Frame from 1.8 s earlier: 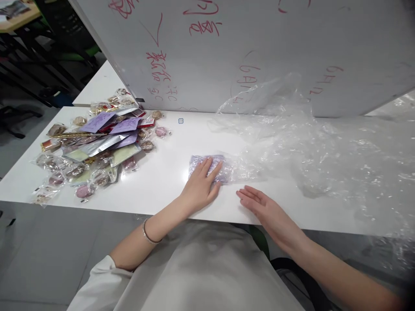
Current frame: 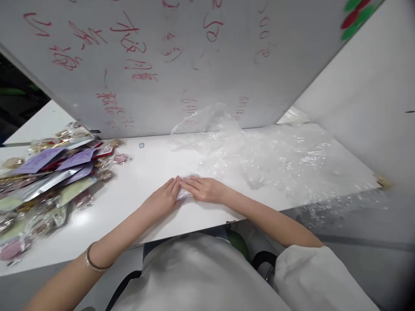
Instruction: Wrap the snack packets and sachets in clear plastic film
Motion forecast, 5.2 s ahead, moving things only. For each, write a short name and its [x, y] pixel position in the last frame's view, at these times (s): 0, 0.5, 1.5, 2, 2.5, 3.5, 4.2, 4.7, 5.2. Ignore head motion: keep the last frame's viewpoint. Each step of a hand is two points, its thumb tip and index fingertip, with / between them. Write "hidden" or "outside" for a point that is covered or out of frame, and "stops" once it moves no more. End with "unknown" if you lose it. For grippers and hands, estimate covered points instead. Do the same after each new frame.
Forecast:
purple sachets wrapped in clear film: [186, 187] [401, 93] hidden hidden hidden hidden hidden hidden hidden
clear plastic film sheet: [211, 136] [211, 136] [159, 149] [147, 175] [150, 190] [146, 190] stops
purple sachet: [77, 159] [77, 159] [77, 159] [77, 159] [77, 159] [77, 161] [176, 192] [180, 191] [180, 191]
purple sachet: [80, 174] [80, 174] [80, 174] [80, 174] [80, 174] [80, 174] [80, 174] [86, 170] [112, 164]
left hand: [179, 195]/[185, 180] [215, 192]/[226, 171] [145, 154]/[135, 146] [117, 165]/[127, 166] [105, 170]/[114, 169] [91, 166]/[75, 153] [135, 196]/[144, 186] [90, 178]/[91, 169] [117, 191]/[112, 168]
right hand: [192, 189]/[180, 185] [327, 125]/[364, 116] [168, 165]/[170, 160] [209, 142]/[208, 132] [185, 159]/[178, 155] [177, 203]/[173, 177] [180, 199]/[162, 195] [177, 210]/[168, 193] [180, 195]/[179, 169]

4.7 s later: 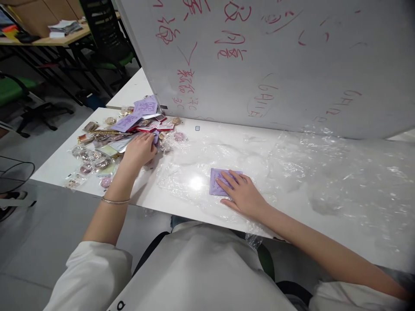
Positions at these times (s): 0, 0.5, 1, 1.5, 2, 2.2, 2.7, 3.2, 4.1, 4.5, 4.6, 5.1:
clear plastic film sheet: [211, 173] [211, 173] [215, 176] [226, 172] [223, 169] [223, 169] [223, 171] [226, 164] [216, 173] [221, 175] [222, 173] [224, 168]
purple sachet: [226, 182] [226, 182] [226, 182] [226, 182] [226, 182] [226, 182] [229, 179] [230, 166] [211, 178] [222, 178] [228, 174] [225, 168]
purple sachet: [153, 137] [190, 139] [235, 177] [235, 177] [235, 177] [235, 177] [233, 176] [234, 164] [215, 176] [226, 176] [230, 173] [230, 169]
left hand: [156, 145]/[156, 137] [186, 165]/[194, 144] [224, 223]/[227, 193] [190, 187]/[197, 184] [188, 173]/[186, 170] [196, 187]/[203, 176] [189, 174]/[194, 179] [193, 155]/[194, 161] [190, 191]/[201, 178] [181, 171]/[186, 174] [182, 166]/[185, 172] [191, 158]/[192, 157]
right hand: [221, 199]/[215, 180] [232, 188]/[247, 162] [244, 218]/[242, 216] [278, 203]/[269, 204] [264, 180]/[267, 179] [263, 191]/[258, 178] [262, 181]/[251, 184] [262, 162]/[256, 167] [251, 205]/[238, 187] [260, 180]/[254, 184] [264, 175]/[260, 181] [262, 169]/[260, 170]

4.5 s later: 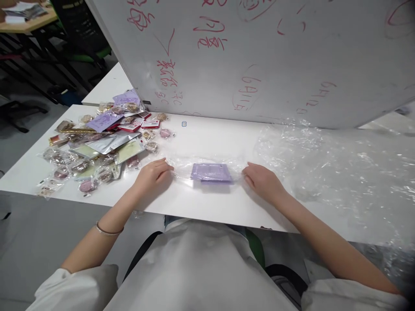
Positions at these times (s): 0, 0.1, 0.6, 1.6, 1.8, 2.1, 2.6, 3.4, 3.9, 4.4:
clear plastic film sheet: [209, 171] [210, 168] [213, 164] [225, 160] [227, 163] [227, 164] [218, 160] [215, 163] [252, 174] outside
purple sachet: [210, 174] [215, 169] [213, 163] [220, 164] [219, 164] [219, 164] [217, 160] [214, 163] [253, 174] outside
purple sachet: [213, 172] [218, 168] [218, 164] [224, 163] [224, 162] [224, 162] [222, 160] [218, 162] [254, 174] outside
left hand: [167, 169]/[174, 172] [168, 164]/[172, 169] [178, 155]/[179, 154] [214, 175]/[223, 164] [220, 177]/[228, 163] [233, 186]/[236, 167] [222, 177]/[223, 177] [222, 185]/[223, 155] [226, 175]/[234, 163] [221, 162]/[226, 153]
right hand: [247, 173]/[241, 178] [251, 168]/[247, 175] [248, 162]/[247, 163] [228, 175]/[223, 165] [246, 185]/[245, 190] [249, 169]/[253, 175] [221, 174]/[214, 161] [218, 188]/[212, 166] [269, 186]/[269, 176] outside

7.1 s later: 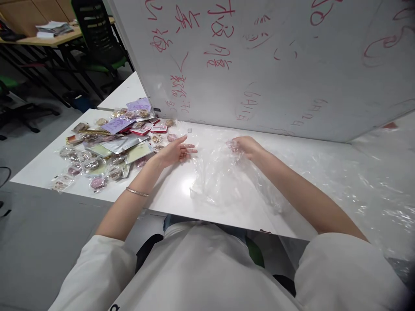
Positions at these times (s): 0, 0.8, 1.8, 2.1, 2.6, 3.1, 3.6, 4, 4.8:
clear plastic film sheet: [220, 168] [207, 170] [207, 170] [207, 170] [207, 170] [207, 170] [211, 167] stops
pale green foil sachet: [139, 152] [139, 152] [200, 175] [210, 170] [210, 170] hidden hidden hidden [210, 182]
silver foil sachet: [124, 143] [124, 143] [124, 143] [132, 144] [182, 134] [216, 171] [212, 170] [211, 168] [208, 173]
left hand: [187, 135]/[193, 149] [203, 186]/[201, 167] [177, 178]/[190, 170] [132, 152]/[126, 138] [162, 155]/[172, 136] [205, 190]/[216, 178] [202, 195]/[205, 186] [187, 166]/[192, 169] [192, 169]/[192, 170]
right hand: [226, 141]/[229, 143] [212, 181]/[210, 162] [215, 174]/[203, 163] [211, 185]/[207, 166] [219, 174]/[227, 146] [233, 219]/[224, 201] [231, 176]/[226, 177] [246, 182]/[239, 185] [254, 153]/[252, 146]

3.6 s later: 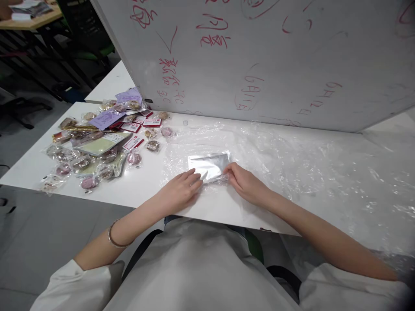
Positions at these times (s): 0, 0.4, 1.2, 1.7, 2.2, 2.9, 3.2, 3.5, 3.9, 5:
clear plastic film sheet: [207, 164] [207, 160] [210, 162] [206, 162] [204, 160] [204, 170] [206, 174] [203, 175] [201, 169] [200, 166]
pale green foil sachet: hidden hidden [207, 181] [210, 183] [204, 171] hidden hidden hidden hidden hidden
silver foil sachet: [209, 168] [208, 165] [205, 170] [206, 169] [203, 167] [202, 175] [202, 179] [201, 179] [202, 167] [201, 167]
left hand: [199, 194]/[202, 184] [182, 163]/[187, 167] [188, 166]/[188, 167] [206, 185]/[207, 157] [173, 168]/[183, 166] [180, 169]/[169, 173] [173, 168]/[159, 176] [169, 194]/[180, 181] [162, 163]/[164, 169] [160, 180]/[169, 170]
right hand: [229, 173]/[224, 174] [246, 179]/[238, 182] [255, 148]/[253, 140] [226, 188]/[214, 167] [235, 169]/[219, 165] [243, 175]/[250, 178] [256, 168]/[263, 170] [235, 196]/[220, 185] [242, 163]/[238, 171] [230, 166]/[226, 159]

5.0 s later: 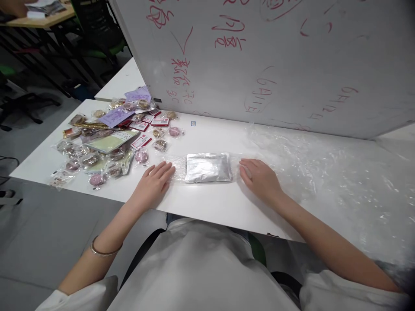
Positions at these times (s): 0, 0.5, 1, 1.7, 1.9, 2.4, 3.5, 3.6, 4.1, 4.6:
clear plastic film sheet: [208, 168] [211, 167] [217, 169] [211, 170] [209, 171] [205, 172] [208, 155] [207, 145] [304, 175] outside
silver foil sachet: [208, 168] [207, 168] [209, 169] [210, 174] [206, 173] [202, 172] [208, 155] [207, 145] [303, 175] outside
crumpled clear plastic film: [282, 160] [282, 160] [282, 160] [253, 145] [266, 139] [264, 138] [271, 161] stops
left hand: [167, 180]/[176, 169] [207, 176]/[222, 160] [209, 179]/[217, 165] [209, 177]/[228, 173] [208, 176]/[217, 171] [201, 180]/[216, 179] [199, 164]/[203, 154] [200, 158]/[198, 142] [236, 166]/[238, 162] [235, 177]/[236, 171]
right hand: [239, 168]/[234, 161] [209, 189]/[203, 179] [243, 163]/[242, 168] [232, 145]/[217, 157] [261, 136]/[243, 137] [283, 129]/[279, 134] [328, 147]/[328, 142] [317, 145]/[329, 131] [312, 186]/[312, 179] [371, 137]/[362, 140]

